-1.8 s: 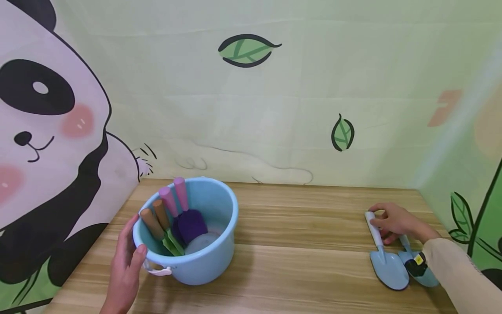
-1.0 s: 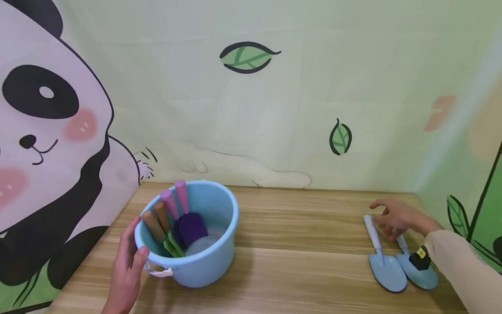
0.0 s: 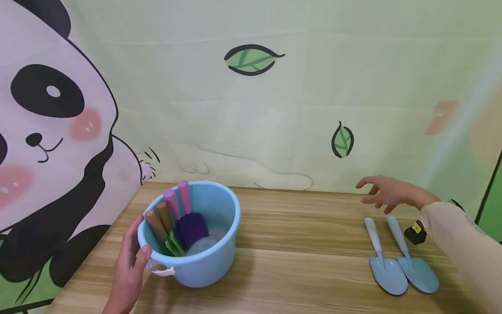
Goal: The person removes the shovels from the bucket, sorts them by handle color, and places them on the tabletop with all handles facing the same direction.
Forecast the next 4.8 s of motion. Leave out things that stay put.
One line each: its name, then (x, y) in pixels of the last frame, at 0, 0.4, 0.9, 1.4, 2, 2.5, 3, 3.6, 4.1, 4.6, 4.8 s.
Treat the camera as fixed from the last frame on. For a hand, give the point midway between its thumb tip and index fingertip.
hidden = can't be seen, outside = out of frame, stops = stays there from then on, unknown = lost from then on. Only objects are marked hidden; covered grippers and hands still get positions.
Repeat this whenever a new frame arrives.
right hand: (345, 192) (334, 182) (316, 168) (295, 158) (258, 150) (229, 150) (206, 158) (187, 170) (179, 180) (180, 185) (180, 186)

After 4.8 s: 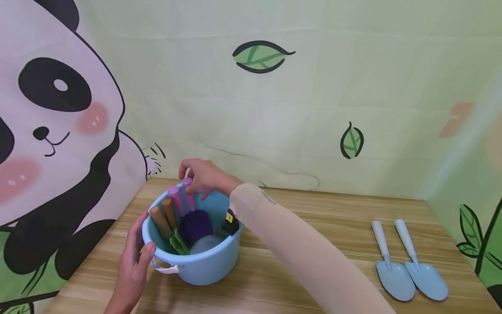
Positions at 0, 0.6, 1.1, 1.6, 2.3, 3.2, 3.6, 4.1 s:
purple shovel with pink handle: (194, 212) (193, 213) (193, 210) (194, 206) (189, 194) (194, 168) (209, 154) (237, 139)
right hand: (186, 184) (186, 185) (187, 181) (191, 176) (189, 160) (198, 130) (214, 114) (243, 101)

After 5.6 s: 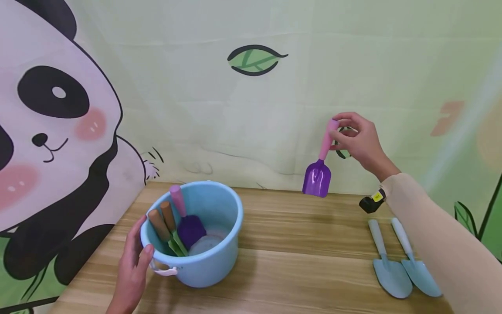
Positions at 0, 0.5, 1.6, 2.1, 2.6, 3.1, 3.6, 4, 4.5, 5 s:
purple shovel with pink handle: (321, 161) (334, 182) (336, 220) (335, 233) (334, 239) (333, 245) stops
right hand: (321, 128) (329, 148) (327, 182) (324, 194) (322, 200) (321, 205) (321, 208) stops

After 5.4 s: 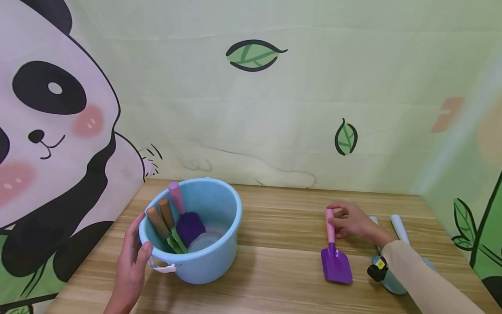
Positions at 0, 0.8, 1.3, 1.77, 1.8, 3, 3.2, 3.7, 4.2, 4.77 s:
right hand: (319, 209) (319, 209) (319, 209) (321, 205) (321, 204) (291, 169) (277, 163) (240, 158) (205, 161) (174, 177)

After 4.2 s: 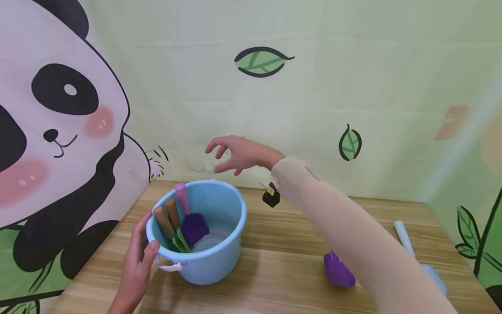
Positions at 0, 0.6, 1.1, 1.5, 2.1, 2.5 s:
purple shovel with pink handle: (189, 215) (189, 215) (188, 216) (188, 215) (197, 193) (222, 157)
right hand: (212, 163) (181, 178) (179, 189) (180, 188) (194, 161) (227, 123)

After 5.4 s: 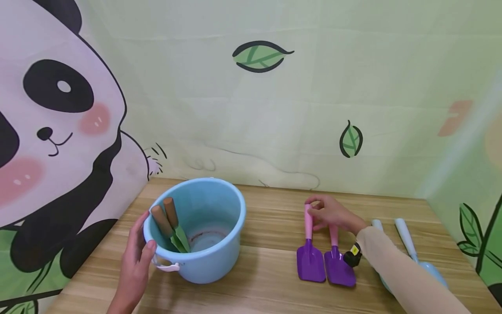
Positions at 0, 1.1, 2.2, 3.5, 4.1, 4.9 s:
purple shovel with pink handle: (309, 242) (310, 242) (307, 216) stops
green shovel with wooden handle: (176, 227) (176, 227) (176, 227) (176, 227) (173, 224) (188, 185)
right hand: (299, 203) (301, 205) (260, 172) (163, 198) (167, 203) (188, 161)

